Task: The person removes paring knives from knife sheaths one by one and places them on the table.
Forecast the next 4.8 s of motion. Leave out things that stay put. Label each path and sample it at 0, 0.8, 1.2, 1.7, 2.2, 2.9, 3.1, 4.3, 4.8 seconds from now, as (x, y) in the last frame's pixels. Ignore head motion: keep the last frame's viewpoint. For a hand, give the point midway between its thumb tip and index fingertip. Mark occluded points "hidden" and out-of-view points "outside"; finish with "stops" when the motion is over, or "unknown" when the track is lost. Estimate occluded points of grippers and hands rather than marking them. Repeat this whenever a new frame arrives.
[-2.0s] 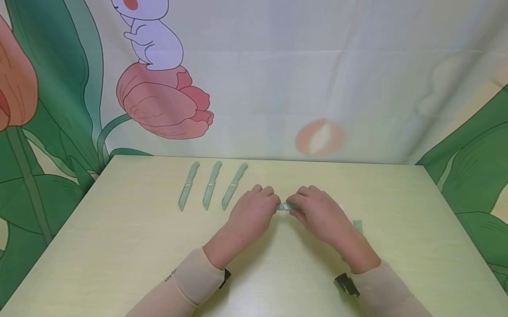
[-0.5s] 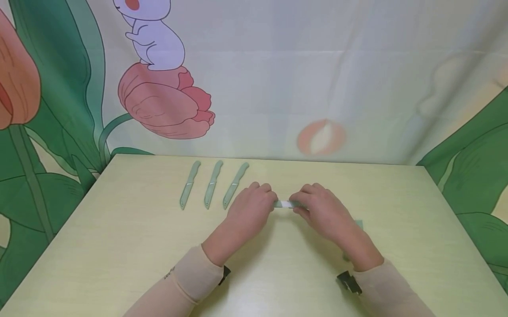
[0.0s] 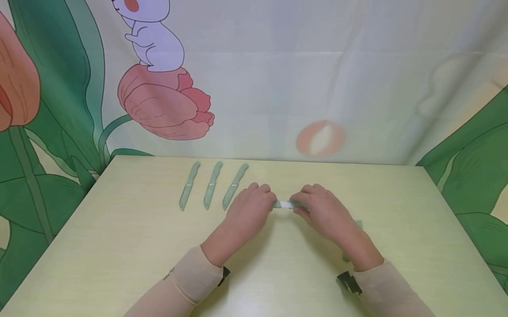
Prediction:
pale green knife sheath: (301, 204) (301, 205) (303, 204) (303, 204) (304, 204) (305, 206) (306, 206) (318, 199) (325, 202)
right hand: (284, 203) (285, 202) (286, 202) (286, 202) (286, 202) (287, 202) (288, 202) (300, 195) (307, 195)

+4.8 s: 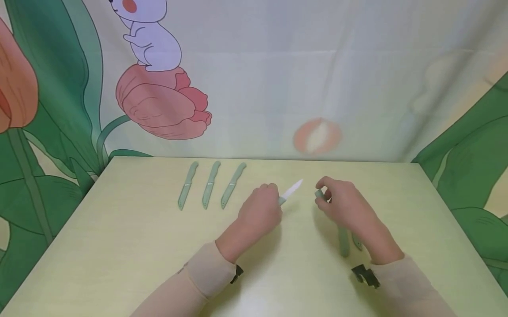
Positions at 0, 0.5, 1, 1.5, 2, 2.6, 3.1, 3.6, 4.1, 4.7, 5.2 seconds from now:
green-handled paring knife with white blade: (282, 199) (300, 206) (317, 208) (326, 218) (326, 223) (323, 217) stops
pale green knife sheath: (322, 197) (328, 208) (331, 214) (332, 222) hidden hidden (336, 223) stops
left hand: (266, 199) (280, 203) (296, 212) (304, 214) (304, 213) (303, 214) (292, 206) (270, 191) (251, 177) (236, 166) (238, 165)
right hand: (305, 191) (310, 199) (312, 208) (312, 213) (313, 216) (313, 211) (308, 201) (295, 191) (279, 188) (263, 192) (262, 194)

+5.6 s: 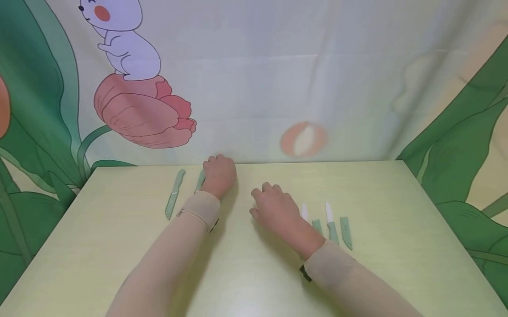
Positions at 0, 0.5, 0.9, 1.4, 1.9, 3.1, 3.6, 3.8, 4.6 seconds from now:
green-handled paring knife with white blade: hidden hidden (232, 194) (235, 194) (240, 193) (247, 186) (247, 193) (246, 194) (245, 204)
pale green knife sheath: hidden (225, 208) (237, 208) (242, 205) (250, 202) (269, 191) (274, 193) (274, 193) (277, 198)
left hand: (225, 169) (224, 169) (224, 172) (224, 173) (227, 170) (229, 169) (231, 180) (231, 183) (231, 195)
right hand: (251, 199) (247, 201) (243, 203) (243, 206) (252, 200) (268, 194) (272, 193) stops

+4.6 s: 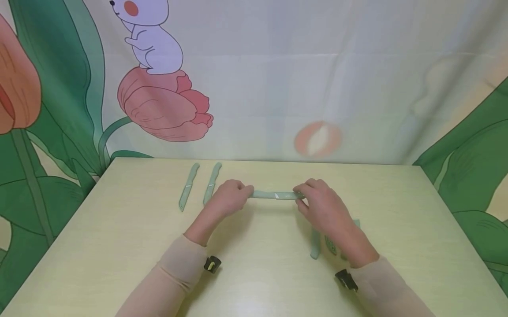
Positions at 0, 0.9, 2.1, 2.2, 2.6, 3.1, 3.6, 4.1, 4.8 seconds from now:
green-handled paring knife with white blade: (272, 195) (273, 200) (272, 200) (272, 201) (273, 201) (273, 201) (276, 205) (279, 208) (279, 209)
pale green knife sheath: (290, 196) (291, 200) (290, 200) (290, 200) (290, 200) (290, 201) (292, 205) (293, 209) (290, 209)
left hand: (244, 191) (244, 193) (259, 195) (259, 196) (258, 197) (257, 198) (259, 201) (262, 204) (262, 206)
right hand: (286, 193) (286, 198) (285, 199) (285, 199) (285, 199) (286, 200) (280, 201) (277, 205) (279, 206)

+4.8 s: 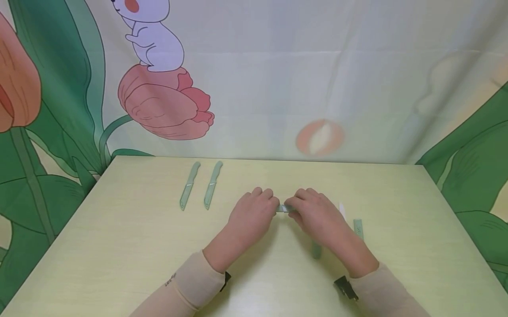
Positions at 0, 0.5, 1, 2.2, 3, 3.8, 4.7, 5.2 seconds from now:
pale green knife sheath: (292, 209) (292, 209) (293, 208) (296, 208) (298, 207) (300, 206) stops

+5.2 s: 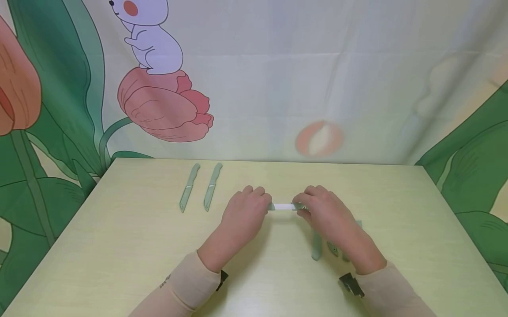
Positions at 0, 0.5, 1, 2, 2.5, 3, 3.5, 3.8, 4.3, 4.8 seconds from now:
green-handled paring knife with white blade: (272, 207) (271, 206) (269, 205) (268, 204) (276, 209) (284, 214) (289, 216) (292, 219) (292, 224) (289, 228)
pale green knife sheath: (303, 206) (306, 206) (309, 204) (314, 203) (308, 210) (304, 220) (299, 225) hidden hidden hidden
left hand: (257, 203) (256, 202) (253, 201) (254, 202) (264, 206) (270, 210) (275, 214) (280, 214) (282, 214) (276, 212)
right hand: (287, 204) (289, 203) (292, 201) (296, 196) (292, 201) (290, 210) (288, 216) (289, 217) (290, 217) (290, 213)

